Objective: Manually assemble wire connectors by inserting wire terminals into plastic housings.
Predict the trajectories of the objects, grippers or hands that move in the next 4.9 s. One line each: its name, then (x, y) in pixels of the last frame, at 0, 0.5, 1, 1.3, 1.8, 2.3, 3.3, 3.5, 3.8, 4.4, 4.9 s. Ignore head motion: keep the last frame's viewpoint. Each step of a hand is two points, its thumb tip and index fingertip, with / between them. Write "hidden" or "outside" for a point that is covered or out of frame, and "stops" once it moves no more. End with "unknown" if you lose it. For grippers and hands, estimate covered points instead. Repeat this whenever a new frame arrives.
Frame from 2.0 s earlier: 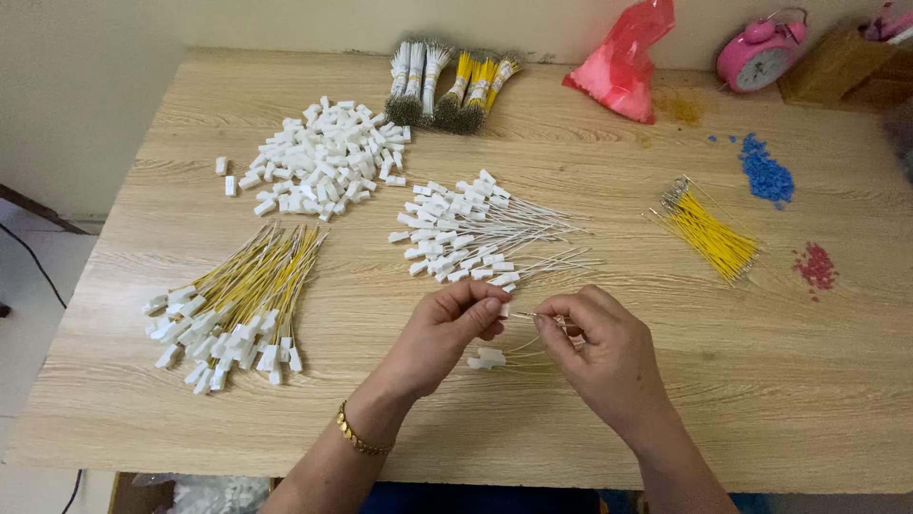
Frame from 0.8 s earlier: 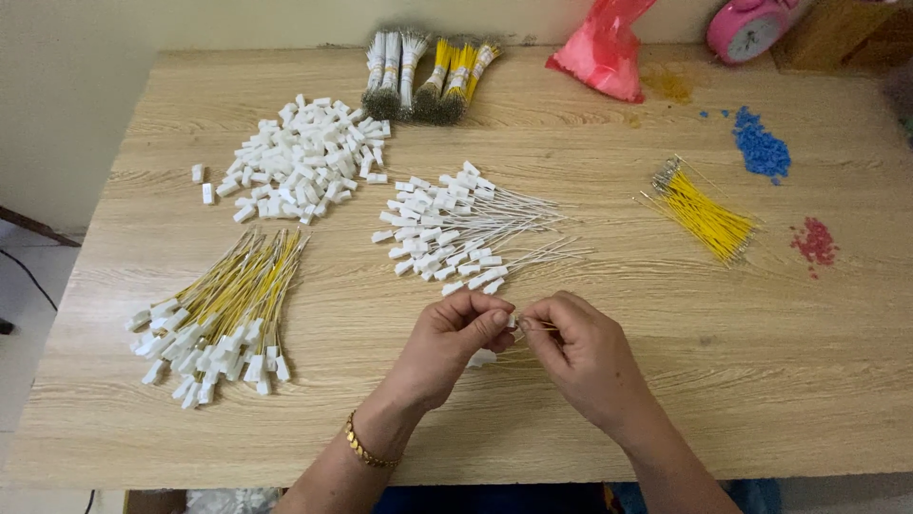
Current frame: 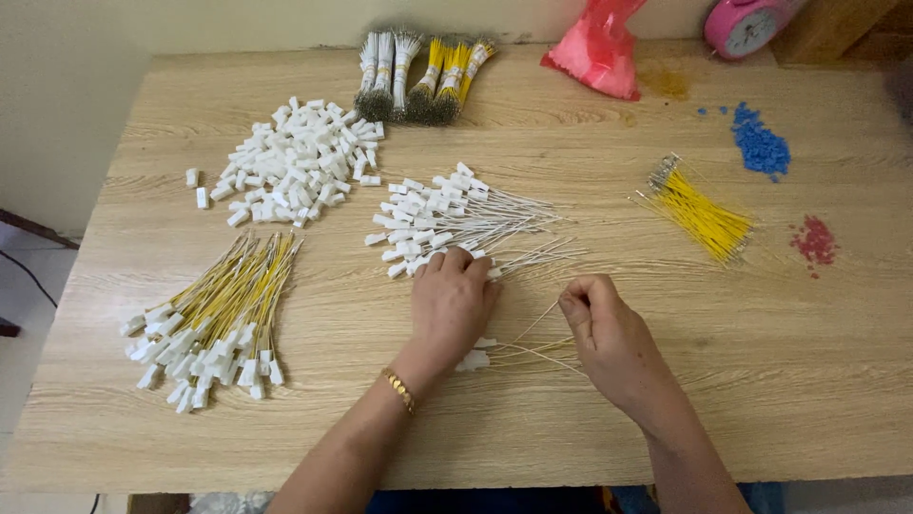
white connector with white wire: (492, 273) (493, 279) (497, 302) (505, 305) (514, 303) (519, 320) (488, 354) stops
yellow wire: (571, 297) (549, 292) (543, 311) (547, 314) (556, 313) (551, 322) (548, 351) (548, 351) (548, 351) hidden hidden
few yellow wires: hidden hidden hidden hidden hidden hidden (693, 190) (771, 153) (631, 257) (552, 306) (545, 308)
left hand: (497, 285)/(486, 268) (495, 287)/(498, 274) (483, 308)/(494, 293) (492, 310)/(504, 297) (497, 301)/(508, 289) (512, 322)/(519, 315) (453, 313)/(446, 301) (475, 304)/(471, 290) (490, 288)/(486, 279) (492, 301)/(502, 295) (495, 304)/(504, 305)
right hand: (563, 300)/(571, 298) (545, 301)/(543, 285) (534, 320)/(542, 313) (531, 319)/(537, 313) (537, 320)/(540, 313) (540, 320)/(551, 319) (700, 182)/(702, 184) (773, 131)/(775, 138) (605, 261)/(603, 252) (531, 310)/(530, 303) (520, 316)/(517, 306)

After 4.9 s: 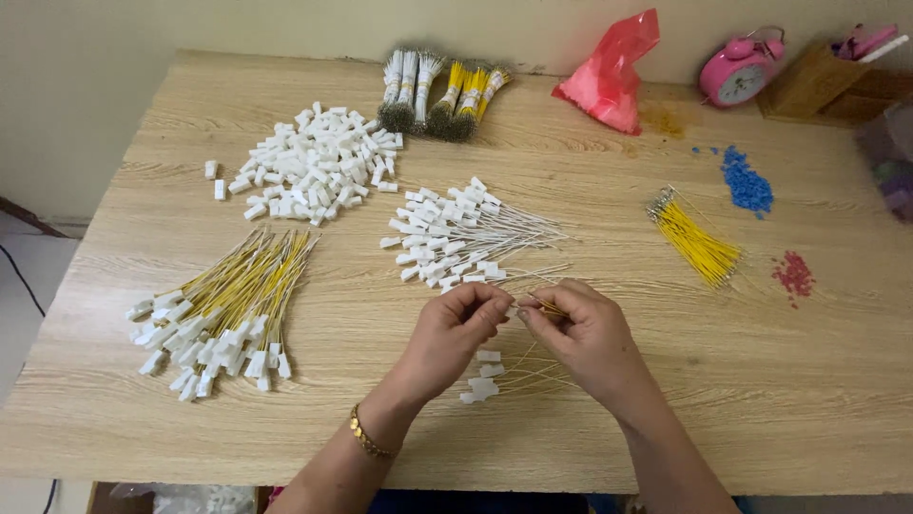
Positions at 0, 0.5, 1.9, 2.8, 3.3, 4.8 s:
white connector with white wire: (509, 308) (500, 309) (485, 347) stops
few yellow wires: (549, 308) (554, 312) (602, 285) (588, 299) (603, 297) (553, 311)
left hand: (501, 303)/(509, 305) (488, 299)/(503, 302) (478, 300)/(473, 286) (488, 286)/(497, 278) (486, 282)/(485, 273) (488, 298)/(505, 288)
right hand: (526, 315)/(522, 306) (531, 318)/(533, 312) (593, 282)/(591, 281) (570, 301)/(566, 293) (584, 299)/(579, 297) (535, 312)/(532, 311)

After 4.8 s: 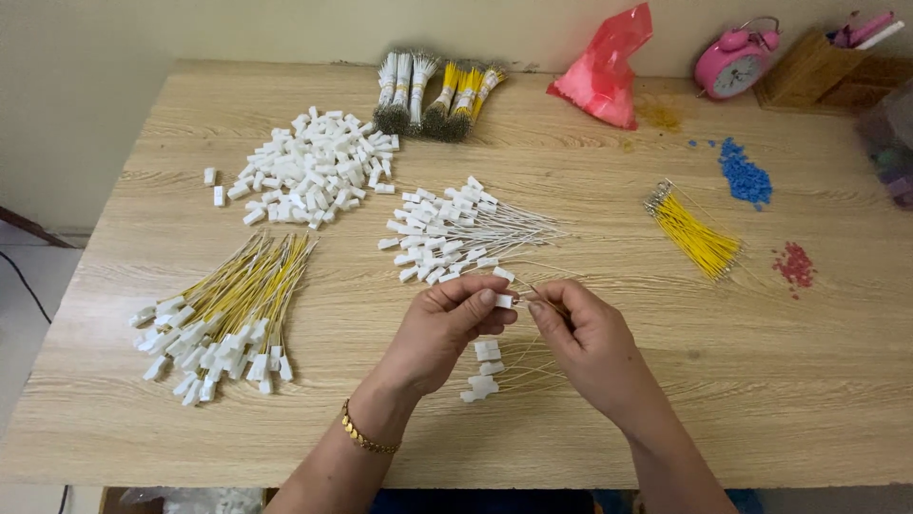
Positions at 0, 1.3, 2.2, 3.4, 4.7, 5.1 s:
white connector with white wire: (502, 301) (497, 386) stops
white connector with white wire: hidden hidden (497, 298) (512, 307) (488, 331) (488, 331)
few yellow wires: hidden hidden hidden hidden (676, 205) (716, 181)
left hand: (486, 293)/(504, 283) (500, 270)/(510, 262) (483, 288)/(506, 293) (501, 296)/(520, 298) (467, 307)/(469, 290) (474, 310)/(473, 283)
right hand: (533, 306)/(531, 305) (527, 325)/(526, 313) (530, 309)/(531, 298) (536, 314)/(538, 302) (671, 207)/(680, 204) (699, 181)/(706, 180)

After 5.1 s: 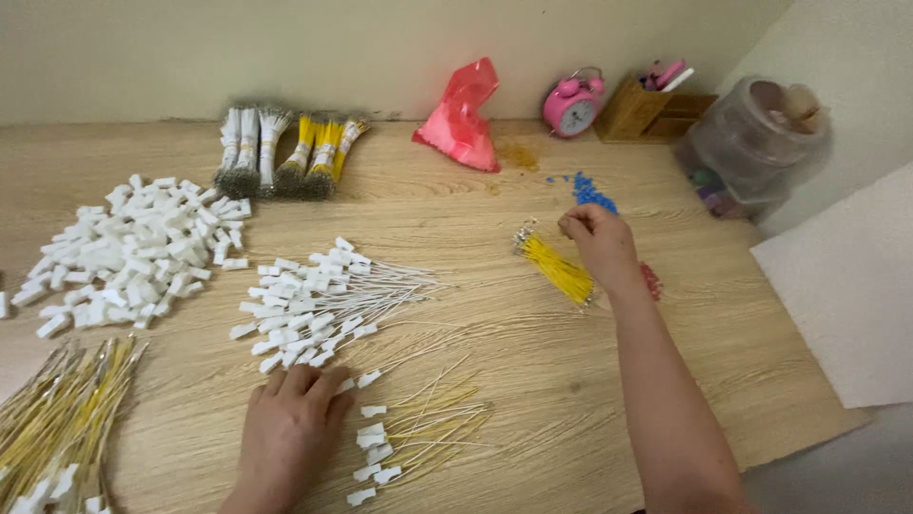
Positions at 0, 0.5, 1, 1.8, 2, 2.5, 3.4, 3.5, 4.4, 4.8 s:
white connector with white wire: hidden hidden hidden (339, 414) (348, 409) (339, 408) (358, 406) (362, 407) (350, 428) (350, 428)
few yellow wires: (575, 224) (571, 212) (371, 415) (398, 395) (399, 397) (391, 413) (398, 405) (400, 405) (443, 361) (434, 369)
left hand: (348, 399)/(345, 367) (312, 376)/(308, 361) (323, 320)/(330, 304) (317, 407)/(333, 397) (332, 408)/(346, 402) (317, 398)/(344, 394) (339, 396)/(356, 397) (344, 395)/(360, 395) (332, 415)/(329, 405) (320, 355)/(311, 358)
right hand: (561, 226)/(567, 223) (569, 230)/(567, 214) (382, 422)/(377, 403) (377, 412)/(374, 402) (373, 410)/(368, 398) (369, 425)/(375, 409) (373, 417)/(382, 412) (374, 418)/(381, 411) (434, 370)/(439, 361) (426, 379)/(426, 370)

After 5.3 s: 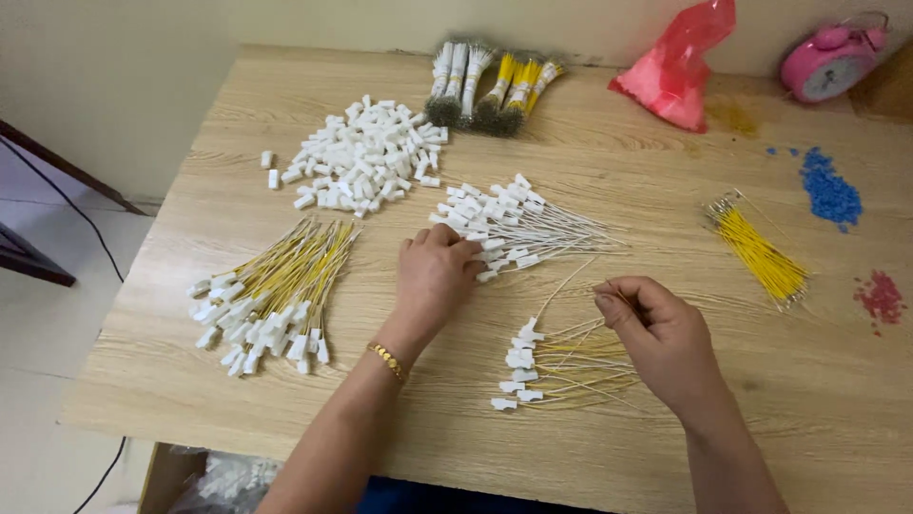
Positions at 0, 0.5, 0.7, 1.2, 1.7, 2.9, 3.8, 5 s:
white connector with white wire: hidden (509, 281) (525, 304) (544, 316) (547, 320) (549, 345) stops
white connector with white wire: hidden hidden hidden hidden hidden (495, 271) (533, 312) (562, 311)
few yellow wires: (611, 297) (592, 309) (587, 320) (589, 331) (596, 329) (584, 308) (579, 326) hidden
left hand: (477, 263)/(476, 250) (518, 294)/(518, 271) (533, 320)/(537, 299) (533, 318)/(541, 308) (534, 315)/(545, 310) (498, 278)/(488, 269) (518, 309)/(531, 301) (545, 305)/(555, 302)
right hand: (603, 304)/(601, 294) (582, 320)/(584, 309) (567, 328)/(574, 315) (574, 335)/(579, 322) (578, 332)/(579, 325) (574, 310)/(571, 301) (565, 334)/(568, 322) (584, 313)/(587, 311)

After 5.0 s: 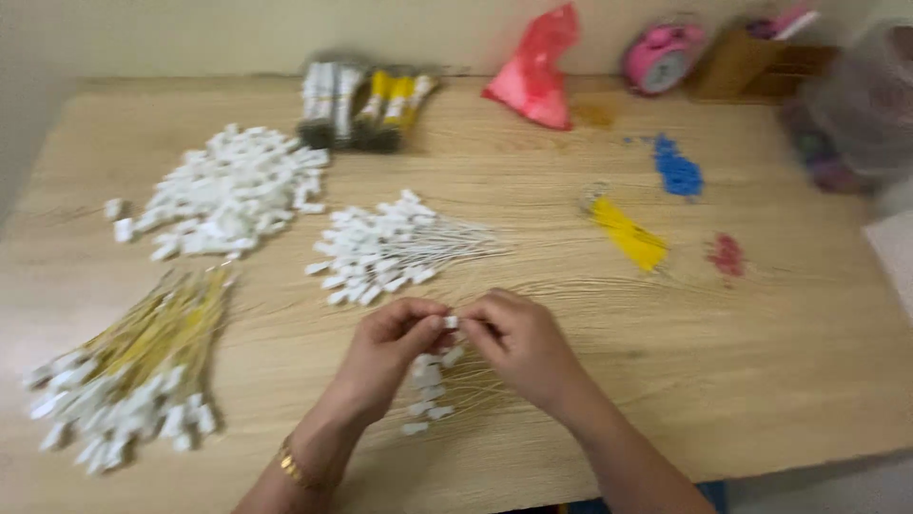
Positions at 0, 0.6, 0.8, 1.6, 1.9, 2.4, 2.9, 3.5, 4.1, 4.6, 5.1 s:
white connector with white wire: hidden hidden hidden hidden hidden hidden hidden (435, 367) (438, 412) (448, 368) (420, 335)
bunch of yellow wires: hidden (615, 218) (609, 213) (617, 179) (584, 220) (524, 294) (526, 294) (504, 385) (487, 426) (487, 377) (561, 270)
left hand: (436, 320)/(445, 315) (493, 363)/(474, 295) (492, 382)/(487, 302) (461, 333)/(454, 286) (454, 292)/(450, 249) (426, 295)/(421, 279) (439, 286)/(443, 284) (439, 379)/(442, 360) (434, 421)/(442, 399) (449, 374)/(457, 363) (434, 345)/(421, 328)
right hand: (468, 322)/(471, 319) (603, 232)/(634, 198) (602, 230)/(621, 215) (626, 180)/(616, 193) (461, 336)/(463, 329) (506, 307)/(508, 303) (506, 310)/(503, 308) (488, 396)/(494, 377) (465, 445)/(466, 426) (476, 392)/(477, 375) (551, 283)/(550, 273)

